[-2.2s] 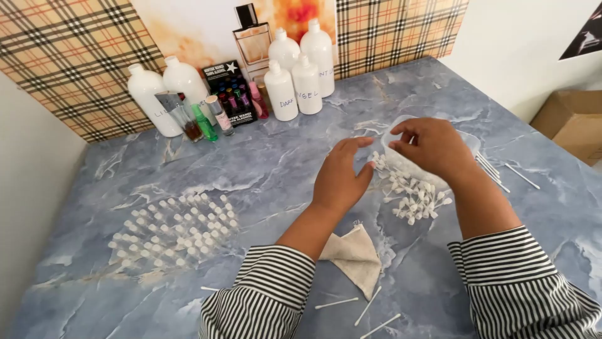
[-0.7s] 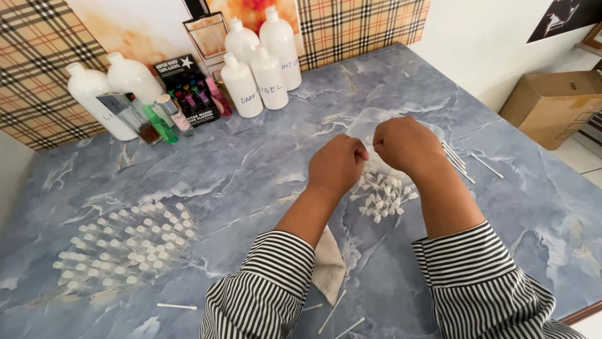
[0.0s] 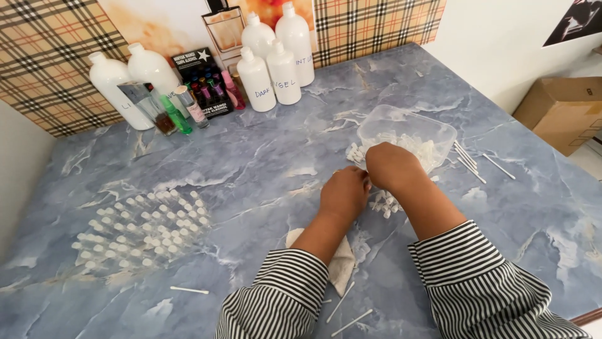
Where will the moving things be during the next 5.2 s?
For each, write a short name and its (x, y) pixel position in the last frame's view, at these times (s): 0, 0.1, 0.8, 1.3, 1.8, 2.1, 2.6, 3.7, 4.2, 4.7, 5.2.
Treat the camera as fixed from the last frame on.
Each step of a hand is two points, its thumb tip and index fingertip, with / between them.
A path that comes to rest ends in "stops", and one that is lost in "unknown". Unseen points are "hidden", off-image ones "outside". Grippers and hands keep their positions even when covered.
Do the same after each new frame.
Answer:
white cotton swab: (326, 301) (326, 301) (326, 301) (326, 301) (326, 301) (326, 301) (326, 301) (273, 208) (266, 210) (246, 279) (220, 285)
small clear vial with white cap: hidden hidden hidden hidden (301, 195) (286, 200) (281, 198) (275, 194) (275, 195) (268, 192) (275, 190)
left hand: (367, 187)/(365, 182) (367, 187)/(367, 185) (365, 187)/(366, 181) (362, 180)/(363, 171) (302, 196)/(300, 187) (279, 199)/(282, 193) (283, 198)/(288, 194) (272, 193)/(277, 189) (273, 194)/(276, 189) (268, 193)/(273, 186) (278, 196)/(275, 189)
right hand: (382, 171)/(382, 175) (381, 177)/(381, 178) (382, 179)/(383, 178) (373, 178)/(375, 175) (306, 197)/(305, 194) (299, 206)/(294, 199) (299, 309)/(292, 291) (293, 205)/(288, 198) (295, 203)/(290, 197) (291, 268)/(285, 263) (313, 248)/(309, 239)

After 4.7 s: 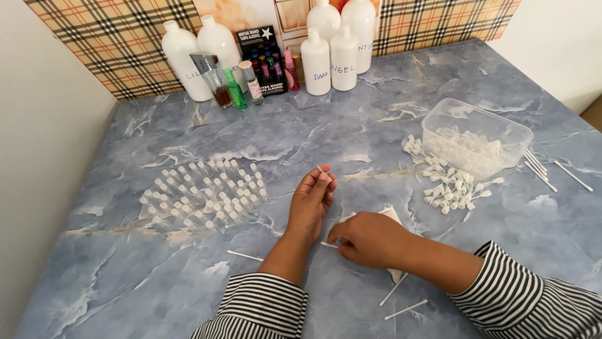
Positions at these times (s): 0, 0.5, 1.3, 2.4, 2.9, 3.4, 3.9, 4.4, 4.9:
beige cloth: (388, 218) (383, 250) (365, 212) (378, 247) stops
small clear vial with white cap: (324, 173) (330, 173) (358, 193) (352, 190) (374, 161) (365, 173) (364, 177) (366, 168) (365, 167)
left hand: (324, 174)/(327, 168) (333, 179)/(330, 171) (359, 200)/(356, 191) (354, 194)/(346, 178) (366, 188)/(362, 164) (361, 187)/(361, 174) (363, 186)/(363, 175) (364, 178)/(357, 159) (362, 176)/(359, 167)
right hand: (342, 250)/(334, 245) (364, 233)/(360, 225) (364, 190)/(364, 185) (354, 203)/(353, 192) (377, 159)/(374, 148) (369, 173)/(366, 169) (366, 176)/(365, 174) (374, 164)/(370, 157) (368, 165)/(369, 156)

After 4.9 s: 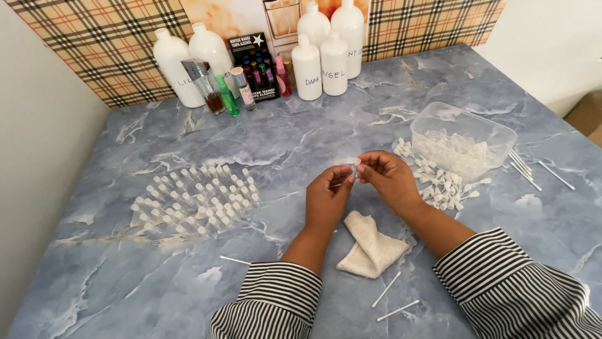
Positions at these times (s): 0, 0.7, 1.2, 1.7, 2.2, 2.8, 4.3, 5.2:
small clear vial with white cap: (356, 169) (354, 169) (354, 167) (354, 168) (340, 168) (246, 211) (245, 220) (247, 216)
left hand: (353, 177)/(350, 168) (351, 177)/(348, 165) (352, 177)/(345, 165) (351, 178)/(350, 166) (337, 183)/(334, 164) (241, 222)/(237, 203) (241, 233)/(235, 214) (239, 227)/(239, 215)
right hand: (359, 167)/(359, 158) (356, 175)/(357, 165) (361, 169)/(357, 158) (356, 174)/(357, 164) (342, 171)/(343, 163) (255, 213)/(251, 203) (258, 224)/(249, 214) (259, 216)/(251, 205)

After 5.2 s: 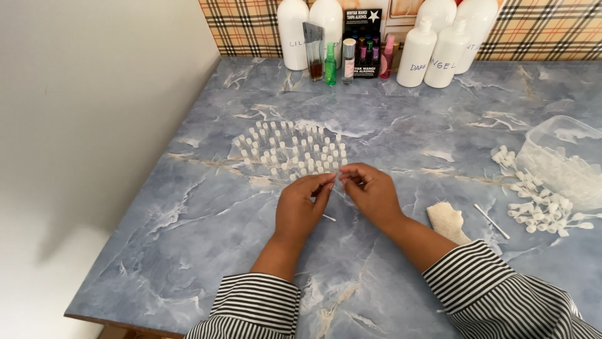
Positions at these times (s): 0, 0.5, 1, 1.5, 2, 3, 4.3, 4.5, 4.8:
left hand: (330, 185)/(333, 174) (430, 210)/(436, 186) (445, 218)/(439, 196) (442, 215)/(438, 194) (443, 216)/(437, 194) (443, 215)/(438, 194) (437, 229)/(434, 199) (433, 241)/(430, 206) (428, 246)/(426, 212)
right hand: (345, 182)/(341, 170) (452, 127)/(454, 112) (445, 214)/(442, 205) (445, 212)/(439, 206) (445, 212)/(440, 209) (446, 211)/(442, 208) (444, 219)/(440, 211) (445, 221)/(440, 216) (447, 224)/(440, 216)

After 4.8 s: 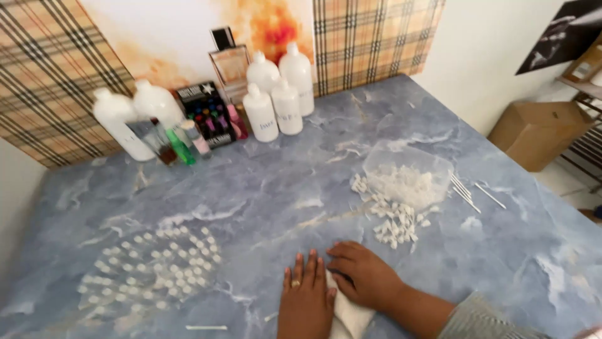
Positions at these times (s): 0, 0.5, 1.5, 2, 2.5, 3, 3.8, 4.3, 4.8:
small clear vial with white cap: hidden hidden hidden hidden hidden (410, 162) (309, 215) (306, 221) (308, 221)
left hand: (334, 290)/(320, 259) (336, 274)/(323, 253) (352, 207)/(339, 209) (344, 202)/(337, 196) (392, 173)/(393, 179) (397, 171)/(399, 181) (306, 220)/(306, 213) (304, 229)/(300, 217) (305, 228)/(302, 215)
right hand: (334, 275)/(327, 267) (338, 267)/(329, 263) (379, 179)/(375, 173) (402, 163)/(400, 158) (415, 175)/(412, 167) (410, 168)/(405, 162) (315, 221)/(306, 192) (310, 225)/(308, 211) (311, 222)/(309, 209)

